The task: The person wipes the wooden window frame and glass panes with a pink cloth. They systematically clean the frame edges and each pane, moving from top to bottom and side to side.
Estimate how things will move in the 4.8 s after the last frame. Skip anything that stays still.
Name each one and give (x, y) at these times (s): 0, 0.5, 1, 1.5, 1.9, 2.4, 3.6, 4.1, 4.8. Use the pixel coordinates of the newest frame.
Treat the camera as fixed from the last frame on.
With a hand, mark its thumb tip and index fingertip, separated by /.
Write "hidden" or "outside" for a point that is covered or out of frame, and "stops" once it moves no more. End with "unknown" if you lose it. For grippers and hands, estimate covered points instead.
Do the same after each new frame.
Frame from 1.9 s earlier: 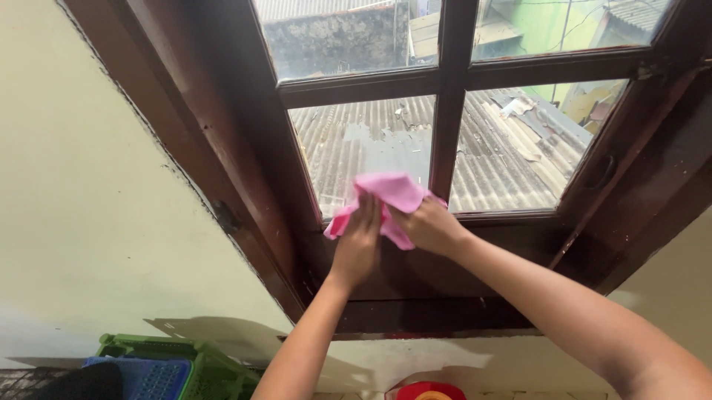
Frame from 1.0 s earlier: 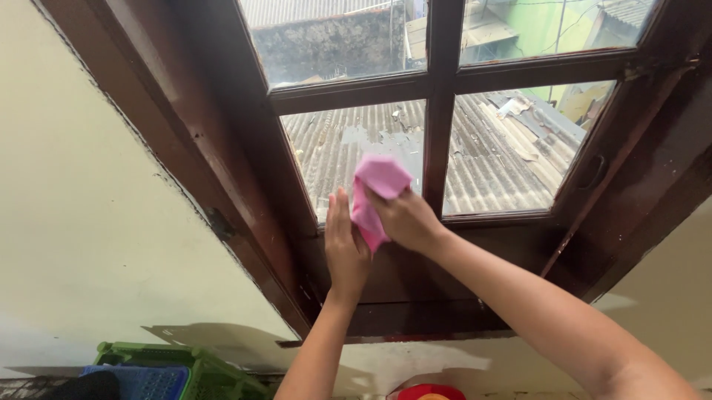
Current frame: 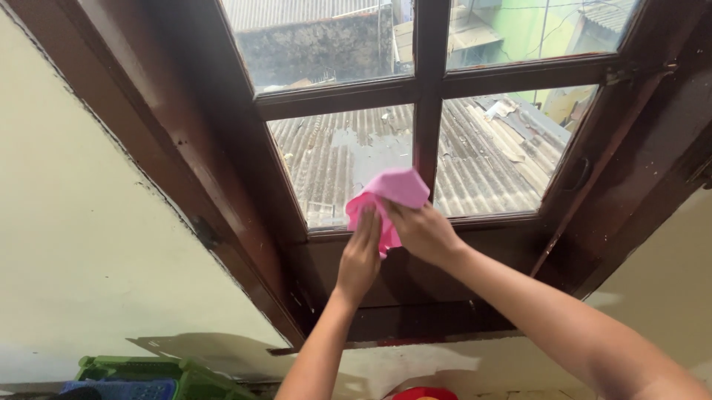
pink cleaning cloth: (388, 200) (397, 173) (413, 181) (409, 185) (407, 222) (428, 83) (507, 133) (473, 178) (530, 119)
left hand: (374, 239)/(379, 214) (392, 214)/(401, 199) (402, 223)/(408, 198) (405, 225)/(412, 209) (409, 254)/(418, 243) (419, 149)/(432, 118) (463, 197)/(486, 160) (460, 224)/(471, 202) (499, 177)/(516, 145)
right hand: (393, 215)/(381, 199) (399, 194)/(387, 177) (416, 201)/(410, 189) (408, 199)/(405, 191) (413, 243)/(407, 229) (424, 105)/(424, 75) (490, 158)/(477, 139) (459, 195)/(452, 191) (505, 144)/(495, 127)

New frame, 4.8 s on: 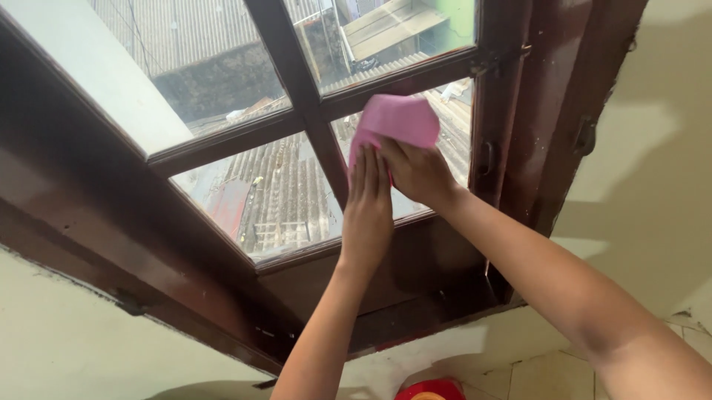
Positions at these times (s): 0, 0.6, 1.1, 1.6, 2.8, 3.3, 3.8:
pink cleaning cloth: (394, 127) (416, 214) (427, 117) (440, 209) (469, 125) (458, 168) (484, 171)
left hand: (377, 188)/(382, 156) (413, 255)/(414, 233) (399, 167)/(409, 134) (428, 242)/(434, 224) (447, 183)/(465, 148) (452, 202)/(464, 187) (474, 225)/(488, 193)
right hand: (383, 153)/(368, 139) (416, 232)/(407, 227) (418, 141)/(401, 126) (438, 227)/(432, 223) (460, 147)/(458, 118) (460, 192)/(456, 176) (488, 196)/(488, 173)

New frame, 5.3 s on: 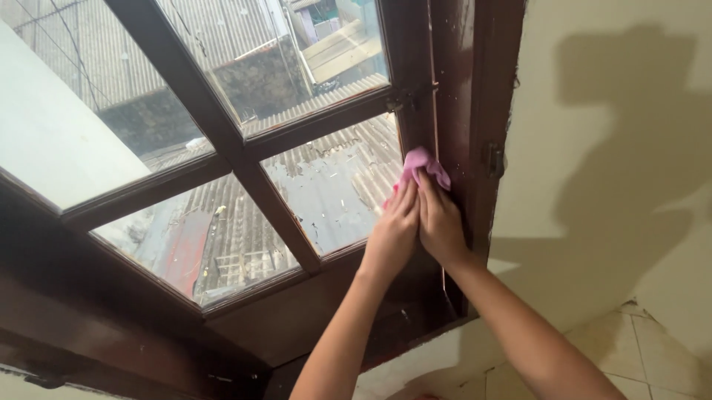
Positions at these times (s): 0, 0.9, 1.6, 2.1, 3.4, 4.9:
pink cleaning cloth: (422, 168) (419, 134) (407, 176) (403, 99) (318, 146) (295, 145)
left hand: (413, 216)/(424, 186) (410, 204)/(419, 160) (411, 252)/(421, 206) (383, 175)/(399, 137) (289, 210)/(294, 175) (251, 223)/(260, 180)
right hand: (418, 190)/(412, 168) (419, 155)/(417, 133) (422, 200)/(418, 185) (401, 130)/(390, 107) (307, 162)/(300, 153) (281, 167)/(279, 155)

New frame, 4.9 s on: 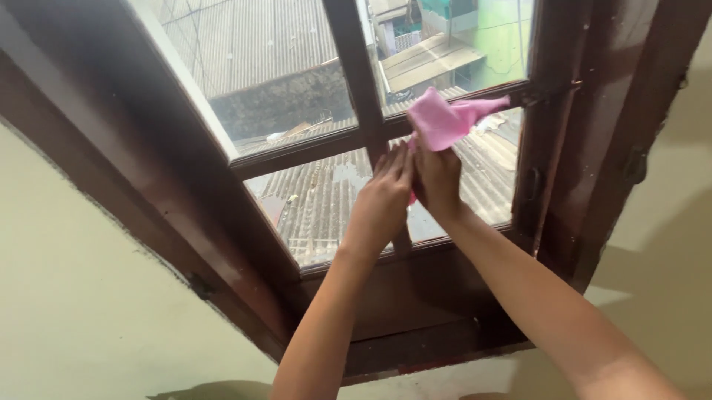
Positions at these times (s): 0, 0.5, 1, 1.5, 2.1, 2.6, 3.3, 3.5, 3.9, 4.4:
pink cleaning cloth: (443, 122) (352, 148) (280, 159) (208, 187) (221, 238) (207, 214) (253, 260) (238, 257) (232, 225) (206, 223)
left hand: (396, 185)/(414, 147) (319, 221)/(326, 178) (268, 240)/(264, 196) (227, 266)/(210, 226) (248, 301)/(222, 268) (250, 270)/(236, 249) (252, 263)/(236, 247) (250, 259)/(237, 246) (251, 249)/(243, 242) (237, 280)/(234, 281)
right hand: (417, 144)/(417, 133) (329, 170)/(326, 161) (261, 186)/(261, 185) (197, 216)/(180, 208) (217, 256)/(187, 242) (207, 232)/(192, 234) (210, 247)/(208, 226) (220, 248)/(220, 226) (236, 180)/(203, 175) (196, 237)/(174, 208)

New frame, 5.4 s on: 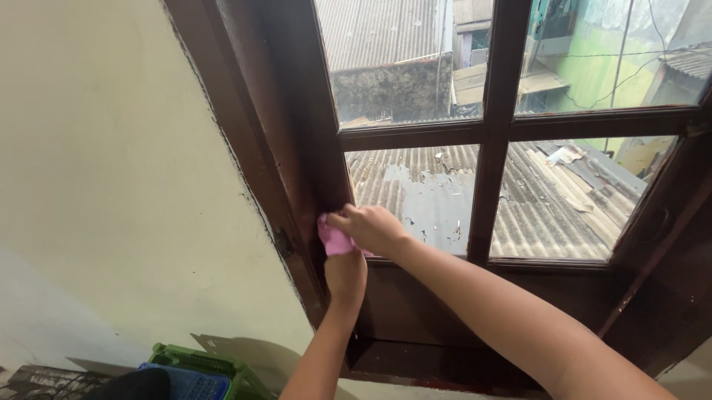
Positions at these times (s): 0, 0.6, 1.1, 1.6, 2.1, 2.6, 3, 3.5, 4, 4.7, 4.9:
pink cleaning cloth: (337, 234) (312, 172) (330, 231) (330, 218) (330, 196) (350, 263) (400, 268) (466, 265) (467, 176) (461, 178) (460, 169)
left hand: (350, 252)/(353, 259) (322, 202)/(325, 207) (340, 259)/(340, 260) (344, 267)/(340, 243) (342, 230)/(342, 227) (363, 302)/(365, 283) (410, 303)/(409, 280) (467, 305)/(470, 278) (451, 224)/(463, 187) (453, 225)/(461, 184) (443, 217)/(456, 183)
right hand: (349, 224)/(329, 221) (321, 161)/(311, 154) (340, 230)/(330, 224) (345, 206)/(329, 194) (335, 194)/(328, 187) (356, 266)/(347, 259) (415, 275)/(403, 265) (485, 275)/(478, 269) (482, 183)/(474, 175) (481, 185)/(474, 177) (470, 184)/(465, 173)

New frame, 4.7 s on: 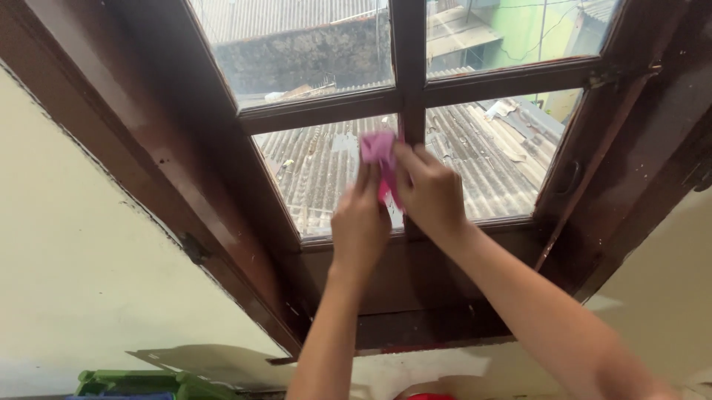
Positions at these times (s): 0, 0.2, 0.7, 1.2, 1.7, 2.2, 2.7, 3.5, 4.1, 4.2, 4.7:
pink cleaning cloth: (379, 156) (378, 146) (371, 200) (360, 186) (343, 157) (353, 226) (316, 149) (309, 193) (317, 239) (317, 238) (262, 157)
left hand: (378, 208)/(381, 162) (366, 200)/(376, 161) (364, 245)/(366, 207) (361, 231)/(370, 203) (331, 214)/(340, 186) (348, 263)/(357, 242) (306, 205)/(313, 169) (301, 245)/(307, 211) (310, 275)/(318, 245) (310, 272)/(317, 242) (265, 210)/(267, 179)
right hand: (401, 162)/(393, 154) (391, 161)/(385, 149) (390, 202)/(384, 193) (376, 195)/(373, 198) (366, 154)/(356, 147) (368, 238)/(361, 229) (340, 152)/(328, 140) (329, 196)/(315, 190) (334, 251)/(329, 245) (323, 249)/(321, 243) (268, 168)/(256, 161)

